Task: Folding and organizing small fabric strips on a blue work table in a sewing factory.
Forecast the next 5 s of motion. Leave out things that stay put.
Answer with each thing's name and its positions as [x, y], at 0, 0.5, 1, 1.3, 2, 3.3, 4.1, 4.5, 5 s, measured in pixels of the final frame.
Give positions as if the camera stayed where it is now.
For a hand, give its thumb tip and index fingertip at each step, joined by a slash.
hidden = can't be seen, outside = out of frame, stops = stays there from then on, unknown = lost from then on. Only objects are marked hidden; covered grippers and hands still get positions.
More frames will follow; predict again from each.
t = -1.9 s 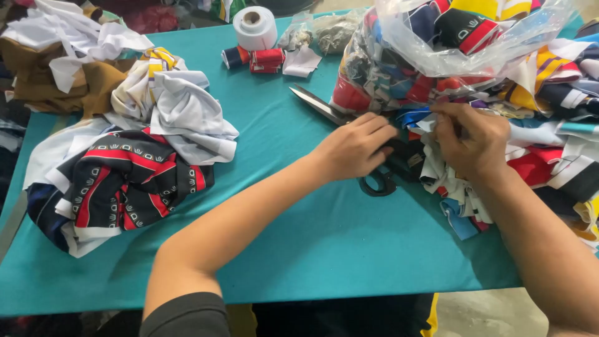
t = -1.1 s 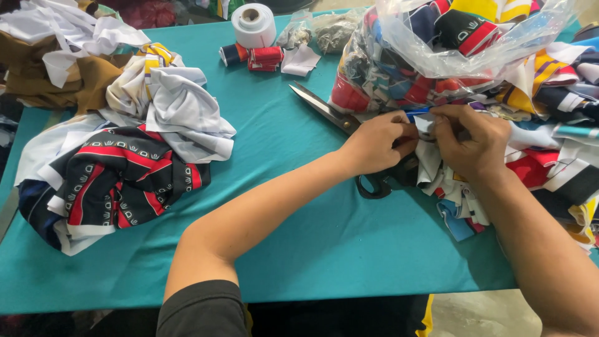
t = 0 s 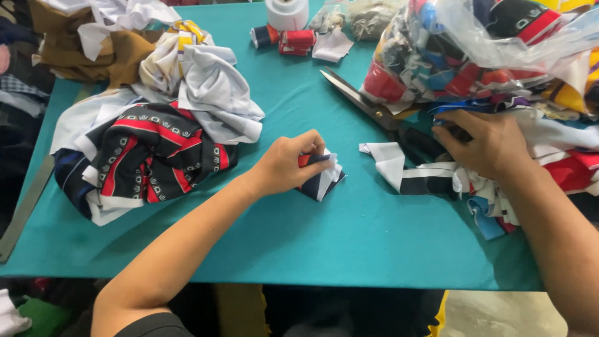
navy, orange and red striped fabric strip: [320, 176] [316, 165] [315, 167] [321, 165] [334, 158] [347, 154] [352, 135] [363, 155] [344, 167]
black and white fabric strip with gray back: [412, 174] [385, 162] [485, 158] [468, 176] [476, 157] stops
left hand: [331, 164]/[316, 156] [306, 144]/[313, 143] [306, 148]/[314, 141] [310, 146]/[317, 145] [335, 180]/[331, 142] [319, 165]/[338, 173] [310, 156]/[300, 159] [341, 180]/[341, 182] [334, 176]/[337, 131]
right hand: [436, 129]/[441, 116] [387, 168]/[373, 130] [537, 119]/[519, 111] [474, 120]/[473, 110] [364, 141]/[349, 133] [339, 177]/[331, 145] [402, 105]/[394, 92] [378, 127]/[367, 104] [362, 152]/[340, 145]

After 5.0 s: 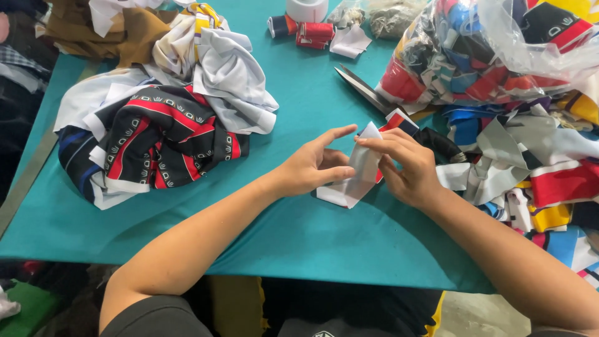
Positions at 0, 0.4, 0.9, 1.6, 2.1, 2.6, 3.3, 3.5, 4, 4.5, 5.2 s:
navy, orange and red striped fabric strip: [361, 165] [355, 165] [352, 158] [367, 146] [347, 157] [335, 146] [360, 176] [368, 194] [337, 180] [325, 166] [333, 149]
left hand: [351, 174]/[355, 128] [353, 172]/[360, 150] [334, 140]/[339, 139] [358, 187]/[366, 185] [304, 125]/[315, 120] [284, 113]/[292, 109] [332, 154]/[339, 116] [351, 196]/[372, 160] [305, 153]/[297, 158] [298, 141]/[298, 136] [299, 136]/[295, 135]
right hand: [381, 151]/[360, 142] [375, 141]/[385, 122] [358, 161]/[360, 158] [350, 183]/[341, 156] [351, 182]/[352, 187] [357, 165]/[363, 163] [369, 173]/[367, 176] [365, 189]/[352, 190] [362, 182]/[347, 172] [362, 177]/[355, 160] [377, 148]/[374, 141]

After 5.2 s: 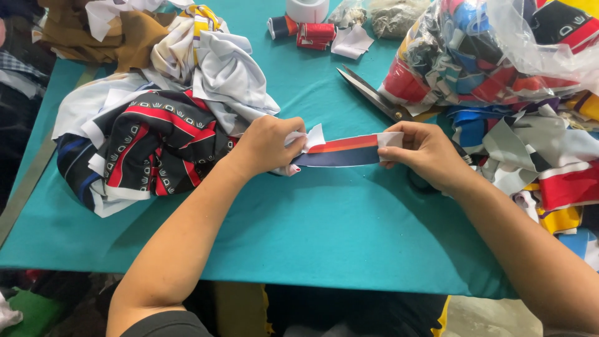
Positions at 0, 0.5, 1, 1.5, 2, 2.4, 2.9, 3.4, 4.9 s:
navy, orange and red striped fabric strip: [335, 152] [338, 148] [354, 146] [376, 148] [379, 149] [337, 153] [357, 160] [348, 135] [328, 115]
left hand: [300, 139]/[297, 138] [319, 131]/[322, 136] [357, 163]/[358, 160] [379, 137]/[370, 143] [383, 137]/[372, 143] [312, 141]/[317, 141] [323, 189]/[320, 166] [290, 133]/[292, 127] [250, 104]/[239, 125]
right hand: [380, 151]/[378, 143] [385, 136]/[377, 134] [383, 138]/[379, 134] [389, 139]/[382, 141] [389, 138]/[387, 143] [411, 116]/[412, 119] [410, 115]/[409, 118] [420, 108]/[416, 111] [426, 110]/[420, 102]

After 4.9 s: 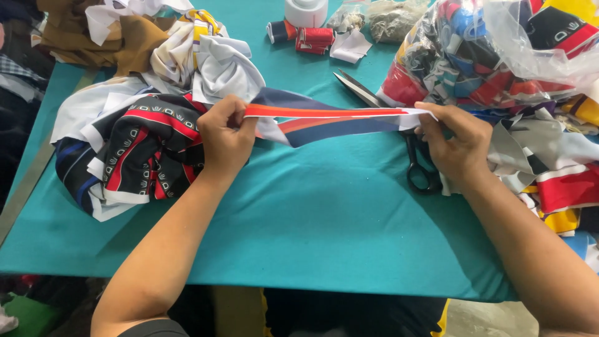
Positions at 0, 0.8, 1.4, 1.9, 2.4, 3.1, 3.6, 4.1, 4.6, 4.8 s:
navy, orange and red striped fabric strip: [328, 119] [398, 120] [361, 115] [335, 171] [346, 173] [334, 186] [360, 186] [350, 183] stops
left hand: [249, 108]/[239, 129] [375, 118]/[422, 102] [301, 69]/[339, 24] [274, 183]/[280, 145] [328, 177]/[330, 162] [271, 194]/[269, 176] [357, 191]/[360, 166] [340, 188]/[351, 177] [334, 177]/[336, 173] [336, 177]/[342, 168]
right hand: [424, 114]/[418, 106] [411, 176]/[416, 98] [405, 180]/[386, 174] [375, 171]/[373, 179] [381, 198]/[393, 168] [413, 153]/[417, 145] [424, 184]/[403, 150] [432, 162]/[395, 141] [387, 177]/[388, 166] [388, 173]/[391, 169]

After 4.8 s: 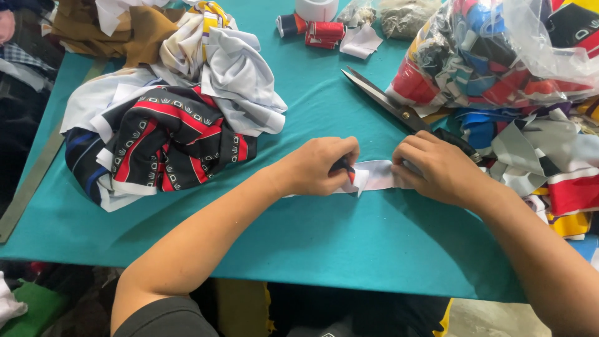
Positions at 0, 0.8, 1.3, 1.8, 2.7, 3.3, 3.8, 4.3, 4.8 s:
navy, orange and red striped fabric strip: [354, 178] [356, 180] [351, 170] [351, 167] [355, 171] [356, 172] [357, 175] [358, 172] [358, 166]
left hand: [343, 174]/[350, 164] [371, 169]/[371, 164] [357, 156]/[360, 154] [360, 153]/[359, 150] [367, 172]/[371, 166] [374, 167]/[362, 163] [376, 175]/[364, 168] [371, 167]/[367, 163] [367, 160]/[365, 155]
right hand: [396, 171]/[399, 166] [385, 175]/[380, 166] [385, 170]/[378, 159] [389, 154]/[387, 147] [383, 158]/[378, 155] [370, 177]/[368, 168] [371, 173]/[367, 174] [375, 163]/[372, 163] [398, 142]/[391, 146]

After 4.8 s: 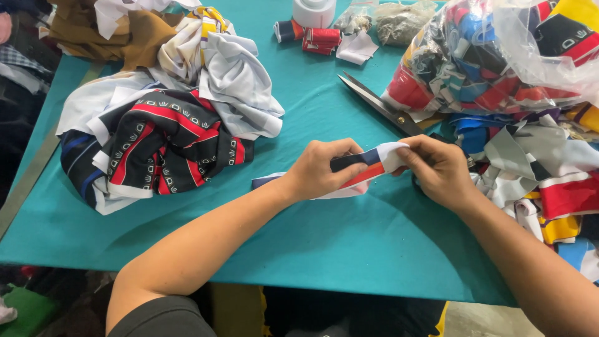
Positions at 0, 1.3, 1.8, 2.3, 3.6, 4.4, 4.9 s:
navy, orange and red striped fabric strip: [354, 171] [333, 189] [318, 200] [318, 201] [331, 189] [366, 151] [362, 140]
left hand: [362, 165]/[361, 161] [361, 152]/[365, 137] [366, 196]/[382, 189] [361, 197]/[373, 190] [355, 152]/[364, 136] [347, 138]/[346, 145] [297, 157]/[284, 168]
right hand: [393, 148]/[386, 151] [362, 194]/[355, 196] [355, 213]/[351, 212] [357, 216]/[351, 217] [386, 180]/[376, 177] [435, 121]/[429, 120] [446, 115]/[440, 116]

